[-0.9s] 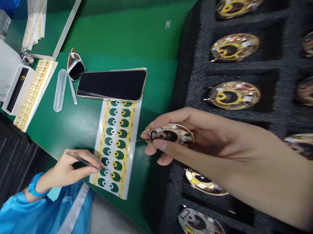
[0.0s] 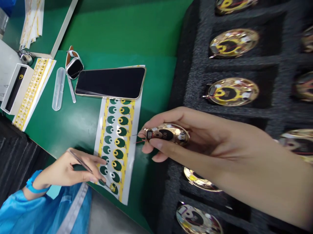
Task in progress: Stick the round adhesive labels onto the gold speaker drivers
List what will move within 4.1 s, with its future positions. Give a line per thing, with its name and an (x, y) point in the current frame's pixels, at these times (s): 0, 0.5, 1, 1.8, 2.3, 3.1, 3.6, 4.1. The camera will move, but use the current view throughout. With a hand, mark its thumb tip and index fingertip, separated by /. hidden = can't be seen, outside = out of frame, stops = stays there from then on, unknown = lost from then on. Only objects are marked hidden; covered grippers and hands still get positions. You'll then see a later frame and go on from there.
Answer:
metal tweezers: (88, 168) (87, 123) (116, 98) (116, 94) (110, 95) (110, 102) (106, 117) (91, 91)
gold speaker driver: (167, 135) (159, 130) (155, 133) (154, 133) (153, 132) (157, 133) (158, 134) (163, 142)
yellow round adhesive label: (113, 187) (138, 173) (161, 132) (161, 128) (156, 129) (157, 131) (158, 132) (166, 139)
left hand: (100, 180)/(104, 183) (103, 135)/(103, 135) (137, 105)/(126, 105) (143, 101)/(130, 103) (133, 109)/(132, 107) (132, 115)/(137, 114) (137, 129)/(151, 128) (120, 105)/(126, 98)
right hand: (146, 137)/(142, 134) (148, 136)/(135, 122) (158, 138)/(132, 117) (154, 145)/(129, 115) (152, 145)/(130, 114) (147, 138)/(133, 119) (145, 133)/(134, 124) (146, 135)/(143, 136)

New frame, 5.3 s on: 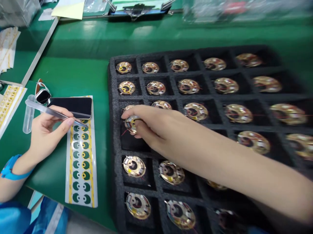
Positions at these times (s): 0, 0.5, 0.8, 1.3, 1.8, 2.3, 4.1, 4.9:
metal tweezers: (56, 114) (61, 114) (69, 122) (105, 149) (113, 152) (114, 153) (62, 165) (63, 167)
gold speaker driver: (133, 125) (134, 134) stops
yellow round adhesive label: (133, 124) (133, 134) stops
left hand: (74, 120)/(72, 117) (75, 123)/(74, 118) (79, 131)/(80, 126) (125, 163)/(129, 165) (131, 160)/(136, 164) (132, 162)/(139, 166) (72, 168)/(73, 167) (73, 172)/(76, 173)
right hand: (135, 123)/(119, 122) (132, 134)/(132, 138) (132, 172)/(149, 174) (140, 172)/(142, 163) (136, 170)/(141, 165) (137, 169)/(141, 164) (121, 173)/(101, 173) (97, 162)/(83, 166)

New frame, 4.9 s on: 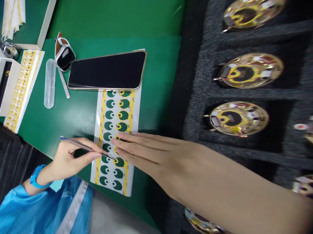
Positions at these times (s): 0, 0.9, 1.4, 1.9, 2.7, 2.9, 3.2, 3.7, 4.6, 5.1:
metal tweezers: (88, 149) (177, 124) (168, 127) (173, 129) (170, 133) (166, 134) (165, 134) (166, 137) (157, 109) (158, 108)
yellow round adhesive label: (119, 162) (245, 178) (226, 173) (227, 172) (224, 171) (221, 175) stops
left hand: (101, 156)/(105, 159) (207, 140)/(219, 143) (197, 142)/(202, 145) (204, 145)/(210, 149) (199, 150)/(228, 156) (193, 150)/(223, 155) (192, 149)/(225, 156) (194, 154)/(241, 169) (199, 126)/(209, 135) (205, 128)/(192, 125)
right hand: (137, 149)/(113, 150) outside/(227, 185) (301, 220)/(225, 188) (299, 222)/(215, 190) (300, 229)/(223, 196) (303, 230)/(230, 198) (300, 226)/(219, 191) (284, 222)/(201, 170) (308, 225)/(215, 182) (262, 207)/(224, 187)

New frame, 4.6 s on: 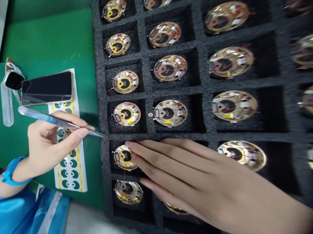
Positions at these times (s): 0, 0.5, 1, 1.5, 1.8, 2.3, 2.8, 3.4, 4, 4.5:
metal tweezers: (62, 124) (67, 122) (95, 183) (101, 175) (99, 175) (82, 173) (42, 142) (47, 143) (61, 167) (94, 157)
yellow round adhesive label: (69, 155) (69, 155) (69, 155) (69, 155) (69, 155) (69, 155) (69, 155) (69, 155) (107, 213) (133, 201)
left hand: (89, 130)/(90, 135) (93, 130)/(89, 129) (114, 208)/(126, 219) (122, 193)/(128, 198) (121, 193)/(127, 202) (99, 183)/(101, 187) (54, 147)/(54, 143) (58, 148)/(59, 151) (75, 175)/(74, 177) (109, 170)/(111, 175)
right hand: (148, 175)/(128, 162) (139, 172)/(133, 164) (164, 190)/(145, 169) (163, 231)/(135, 205) (153, 233)/(128, 203) (139, 226)/(117, 189) (91, 184)/(80, 167) (77, 151)/(72, 146) (150, 213)/(121, 185) (141, 233)/(122, 201)

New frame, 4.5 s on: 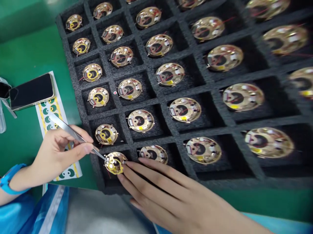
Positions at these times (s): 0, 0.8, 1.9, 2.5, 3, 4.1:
metal tweezers: (78, 137) (86, 136) (89, 137) (84, 138) (83, 137) (84, 142)
yellow round adhesive label: (114, 165) (120, 163) (117, 164) (116, 164) (115, 164) (110, 158)
left hand: (93, 145)/(93, 147) (105, 147)/(99, 155) (106, 147)/(104, 152) (101, 147)/(95, 154) (101, 148)/(101, 153) (104, 152)/(106, 156)
right hand: (129, 195)/(114, 177) (144, 197)/(124, 179) (143, 192)/(125, 183) (144, 193)/(125, 181) (146, 194)/(129, 180) (122, 190)/(109, 170)

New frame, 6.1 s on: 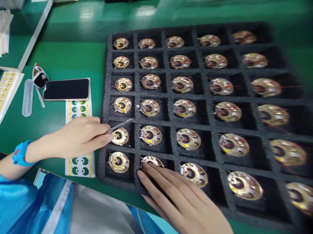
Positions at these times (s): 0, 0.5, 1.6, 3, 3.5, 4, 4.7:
metal tweezers: (116, 128) (58, 109) (134, 146) (62, 118) (64, 121) (64, 123) (93, 116)
yellow round adhesive label: hidden (85, 134) (85, 134) (85, 134) (85, 134) (85, 134) (136, 156)
left hand: (116, 136)/(98, 149) (67, 103)/(66, 112) (151, 158)/(153, 161) (72, 122)/(69, 123) (75, 125)/(74, 129) (76, 125)/(74, 130) (105, 123)/(100, 121)

